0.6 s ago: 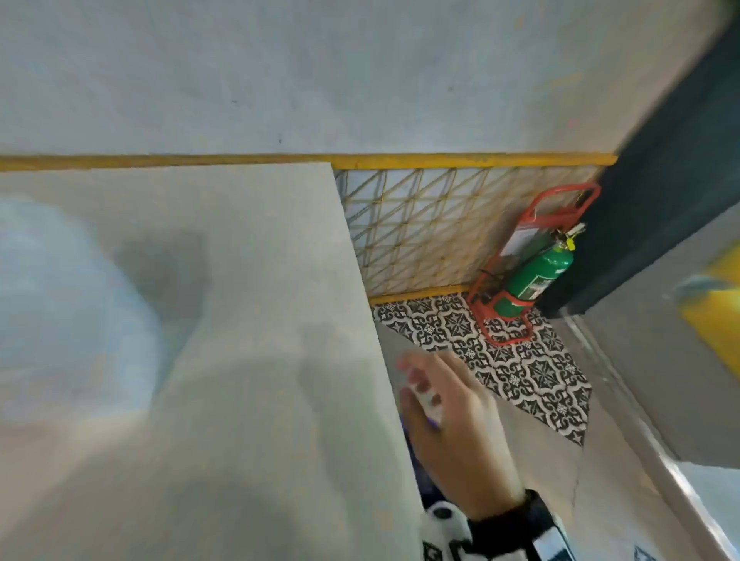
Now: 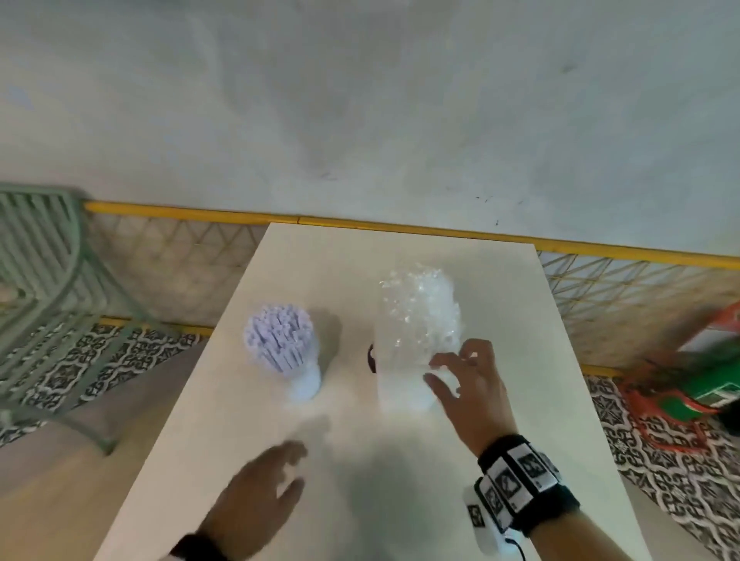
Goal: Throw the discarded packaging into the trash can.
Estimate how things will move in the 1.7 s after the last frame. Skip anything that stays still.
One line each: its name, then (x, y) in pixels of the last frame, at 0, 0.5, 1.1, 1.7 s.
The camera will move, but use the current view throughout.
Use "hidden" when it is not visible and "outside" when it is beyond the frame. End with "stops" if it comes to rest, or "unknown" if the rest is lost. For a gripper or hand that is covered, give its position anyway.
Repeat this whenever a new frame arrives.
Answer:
cup of lavender paper-wrapped straws: (287, 350) (287, 350) (333, 320) (374, 251)
translucent container of clear-wrapped straws: (416, 339) (416, 339) (452, 325) (440, 244)

